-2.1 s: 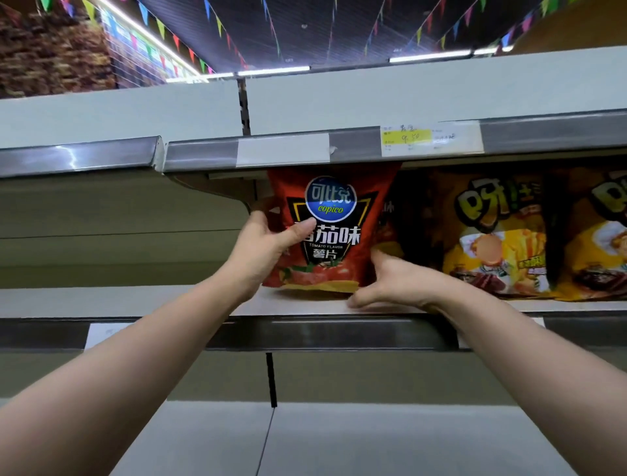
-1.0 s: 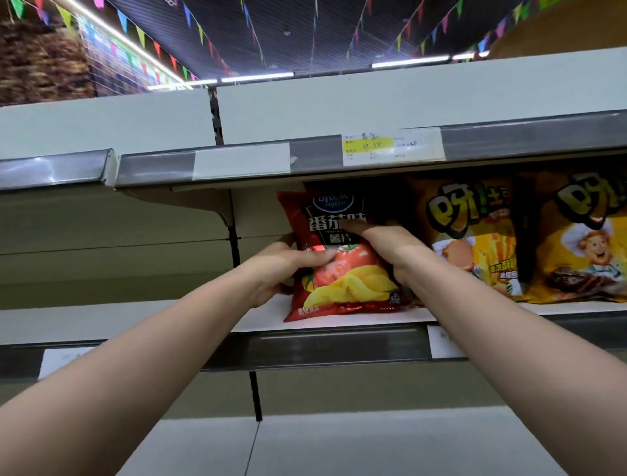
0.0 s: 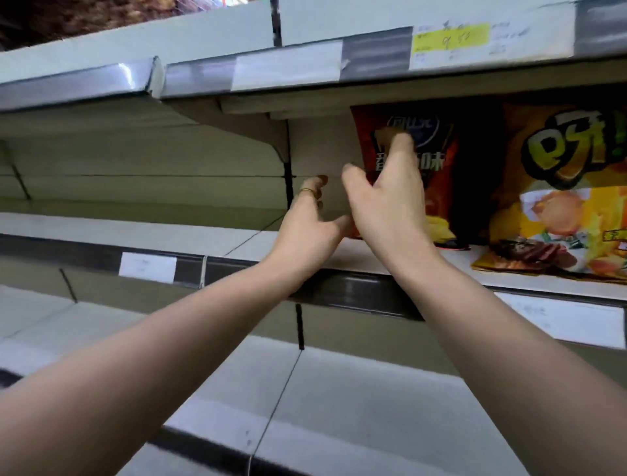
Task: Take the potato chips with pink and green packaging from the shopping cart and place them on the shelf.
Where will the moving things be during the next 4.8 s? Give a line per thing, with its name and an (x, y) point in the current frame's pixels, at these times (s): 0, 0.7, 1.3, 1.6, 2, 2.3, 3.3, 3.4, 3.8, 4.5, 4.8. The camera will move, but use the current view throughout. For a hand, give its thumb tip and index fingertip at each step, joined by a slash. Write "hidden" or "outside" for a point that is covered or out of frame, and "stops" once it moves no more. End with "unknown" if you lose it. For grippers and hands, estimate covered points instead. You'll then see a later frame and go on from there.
left hand: (364, 217)/(328, 180) outside outside outside outside outside outside outside outside outside outside
right hand: (352, 161)/(376, 138) outside outside outside outside outside outside outside outside outside outside

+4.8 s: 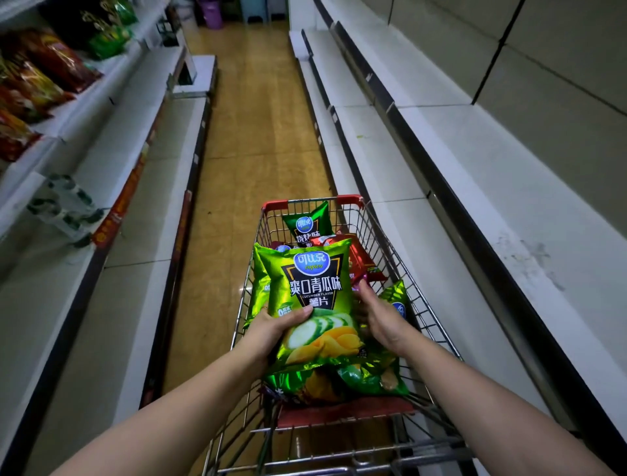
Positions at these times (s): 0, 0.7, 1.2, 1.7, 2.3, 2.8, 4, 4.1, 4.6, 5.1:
green cucumber chip bag: (315, 304) (290, 312) (281, 313) (305, 419) (288, 409) (240, 273) hidden hidden hidden hidden
green cucumber chip bag: (394, 306) (365, 329) (388, 330) (373, 349) (326, 313) (290, 326) hidden hidden hidden hidden
left hand: (317, 317)/(311, 305) (299, 325)/(280, 312) (293, 319)/(273, 302) (330, 329)/(335, 343) (310, 323)/(325, 344) (295, 288)/(279, 274) unknown
right hand: (343, 288)/(339, 293) (370, 329)/(363, 291) (383, 299)/(391, 286) (351, 260)/(369, 231) (333, 249)/(364, 199) (313, 265)/(327, 249) unknown

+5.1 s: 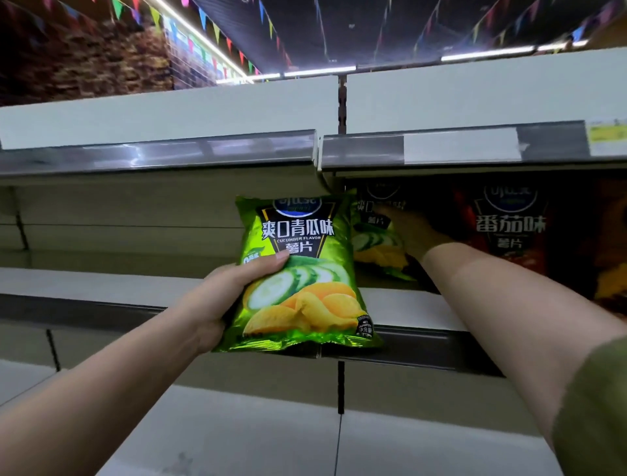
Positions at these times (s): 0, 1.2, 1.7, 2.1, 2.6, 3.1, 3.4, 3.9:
green cucumber chip bag: (299, 275) (379, 245) (378, 240) (376, 238) (365, 230) stops
left hand: (291, 264)/(304, 273) (386, 242)/(382, 240) (385, 244)/(378, 233) (389, 238)/(336, 223) (445, 275)/(424, 236) (446, 274)/(419, 246) (400, 322)/(370, 269) outside
right hand: (370, 209)/(381, 213) (385, 242)/(395, 231) (385, 242)/(412, 224) (459, 233)/(465, 218) (474, 273)/(476, 205) (483, 272)/(494, 196) (386, 292)/(383, 238) outside

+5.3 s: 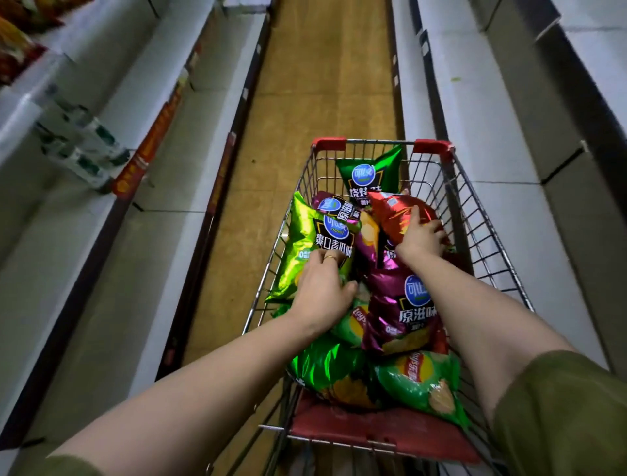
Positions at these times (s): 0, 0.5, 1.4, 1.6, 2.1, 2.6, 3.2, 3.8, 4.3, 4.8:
red tomato chip bag: (407, 221) (443, 250) hidden hidden hidden hidden hidden hidden hidden hidden
left hand: (354, 278)/(341, 248) (392, 277)/(422, 152) unknown
right hand: (400, 247)/(419, 208) (477, 266)/(429, 198) unknown

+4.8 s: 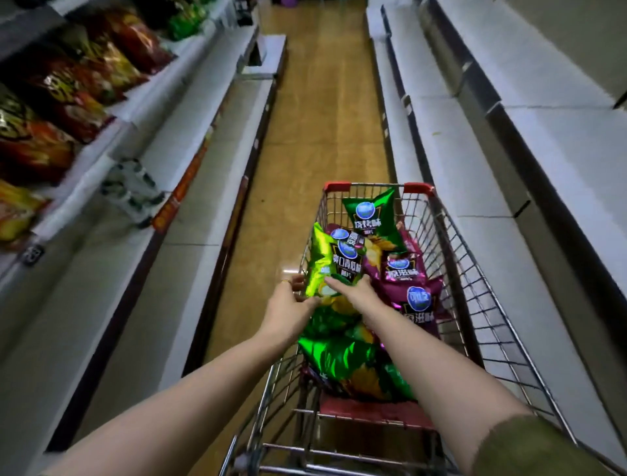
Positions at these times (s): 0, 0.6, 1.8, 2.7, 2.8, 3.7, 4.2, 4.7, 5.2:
green cucumber chip bag: (333, 263) (342, 251) hidden hidden hidden hidden hidden hidden hidden
shopping cart with red handle: (377, 324) (377, 324) (377, 324) (377, 324) (377, 324) (377, 324) (377, 324) (385, 323) (381, 300)
left hand: (318, 299)/(307, 278) (325, 276)/(307, 266) unknown
right hand: (319, 276)/(361, 275) (336, 277)/(379, 259) unknown

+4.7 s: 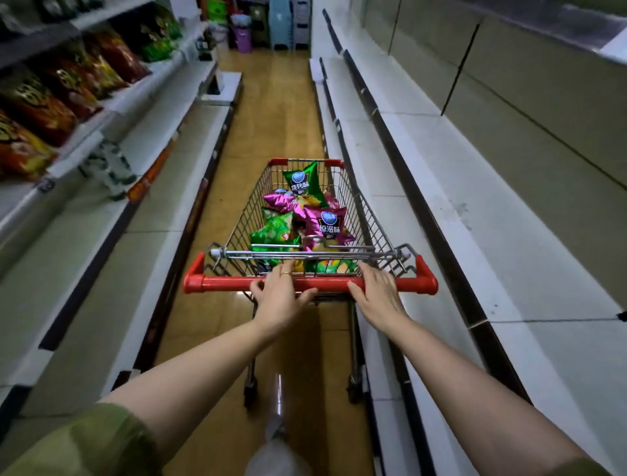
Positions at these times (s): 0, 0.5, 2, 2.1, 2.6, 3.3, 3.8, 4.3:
pink original flavor chip bag: (327, 228) (327, 228) (327, 228) (327, 228) (317, 166) (315, 180) (315, 99) (346, 43)
shopping cart with red handle: (309, 236) (307, 220) (306, 184) stops
left hand: (313, 281)/(293, 258) (297, 258)/(293, 253) (296, 124)/(291, 127) (292, 123)/(288, 126) (293, 130)/(290, 133) (301, 152)/(289, 154) (315, 106)/(307, 104) (339, 40)/(343, 52)
right hand: (349, 278)/(356, 261) (343, 260)/(348, 254) (315, 116)/(317, 113) (313, 120)/(316, 118) (313, 151)/(325, 141) (312, 168)/(314, 154) (310, 86)/(325, 67) (340, 44)/(368, 33)

